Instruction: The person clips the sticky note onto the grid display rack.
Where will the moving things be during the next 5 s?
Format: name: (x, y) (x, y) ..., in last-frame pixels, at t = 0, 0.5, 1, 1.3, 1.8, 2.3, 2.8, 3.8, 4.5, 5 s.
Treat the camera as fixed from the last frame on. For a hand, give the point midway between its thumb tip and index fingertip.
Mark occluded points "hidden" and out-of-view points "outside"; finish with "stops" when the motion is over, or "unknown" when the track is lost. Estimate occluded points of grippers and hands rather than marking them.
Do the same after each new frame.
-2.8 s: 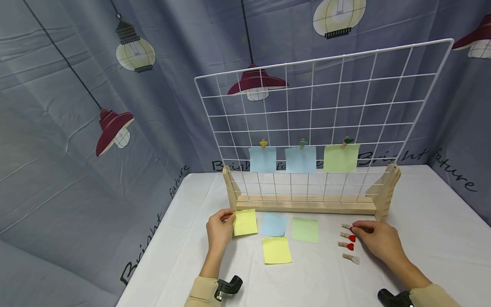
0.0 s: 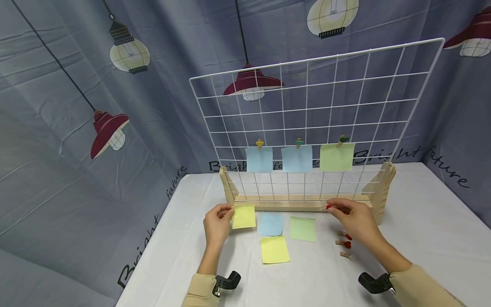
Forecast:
yellow sticky note: (244, 217) (245, 213) (246, 211) (248, 208) (248, 204) (251, 198) (250, 197) (251, 195) (248, 194) (248, 193)
wooden clip with red heart: (326, 207) (315, 204) (302, 203) (289, 200) (277, 193) (267, 188) (264, 187) (257, 183) (253, 181) (252, 180)
left hand: (239, 209) (240, 206) (242, 205) (243, 201) (243, 197) (245, 191) (245, 189) (246, 188) stops
right hand: (335, 206) (323, 201) (310, 200) (299, 199) (285, 191) (276, 188) (272, 186) (263, 183) (259, 180) (258, 181)

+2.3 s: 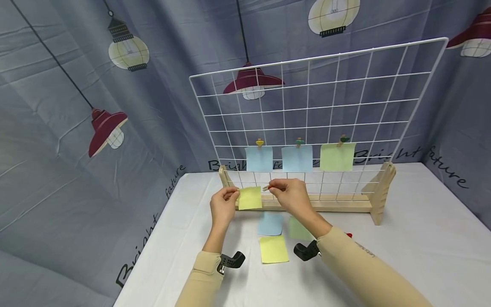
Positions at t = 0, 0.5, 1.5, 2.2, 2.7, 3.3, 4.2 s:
wooden clip with red heart: (267, 188) (264, 186) (257, 183) (253, 180) stops
right hand: (275, 187) (272, 186) (262, 182) (259, 180) (258, 180) (256, 180) (261, 186)

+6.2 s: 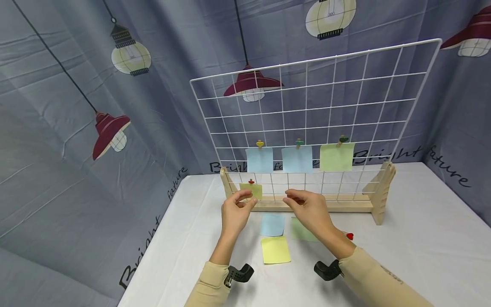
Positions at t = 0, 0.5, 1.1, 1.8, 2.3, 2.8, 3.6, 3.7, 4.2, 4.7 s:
left hand: (260, 196) (262, 199) (263, 202) (265, 208) (267, 216) (269, 222) (271, 233) (271, 234) (272, 241) (272, 245)
right hand: (290, 196) (294, 198) (301, 202) (312, 204) (322, 203) (333, 206) (342, 208) (344, 209) (349, 211) (353, 214)

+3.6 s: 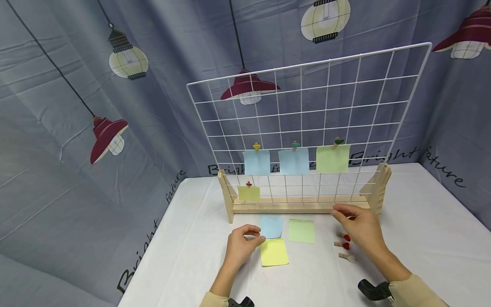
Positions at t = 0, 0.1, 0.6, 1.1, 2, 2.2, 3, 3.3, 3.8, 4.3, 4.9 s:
yellow sticky note: (274, 252) (274, 252) (274, 252) (274, 252) (272, 253) (273, 253) (271, 247) (272, 246) (271, 243) (271, 239) (269, 236)
left hand: (269, 235) (269, 236) (270, 243) (270, 247) (269, 245) (269, 243) (267, 237) (268, 235) (267, 233) (266, 230) (265, 227)
right hand: (339, 210) (341, 210) (346, 212) (350, 215) (350, 219) (350, 221) (352, 228) (352, 230) (353, 234) stops

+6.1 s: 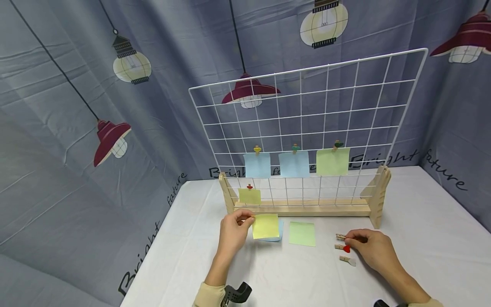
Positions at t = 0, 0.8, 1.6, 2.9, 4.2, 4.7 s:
yellow sticky note: (265, 226) (265, 222) (265, 221) (274, 213) (281, 206) (281, 204)
wooden clip with red heart: (342, 236) (344, 231) (339, 224) (314, 209) (293, 199) (288, 191)
left hand: (261, 218) (261, 214) (260, 212) (268, 204) (275, 197) (276, 195)
right hand: (353, 241) (354, 236) (346, 225) (322, 206) (301, 196) (296, 190)

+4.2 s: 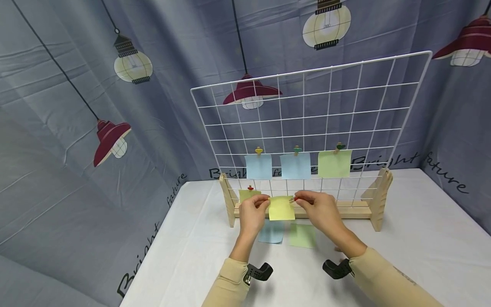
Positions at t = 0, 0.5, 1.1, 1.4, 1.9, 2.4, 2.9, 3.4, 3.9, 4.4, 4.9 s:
wooden clip with red heart: (294, 200) (289, 193) (286, 190) (286, 190) (284, 188) stops
right hand: (302, 198) (297, 191) (294, 190) (293, 189) (290, 188) (289, 188) (288, 188) (289, 187) (289, 189) (285, 198) (294, 203)

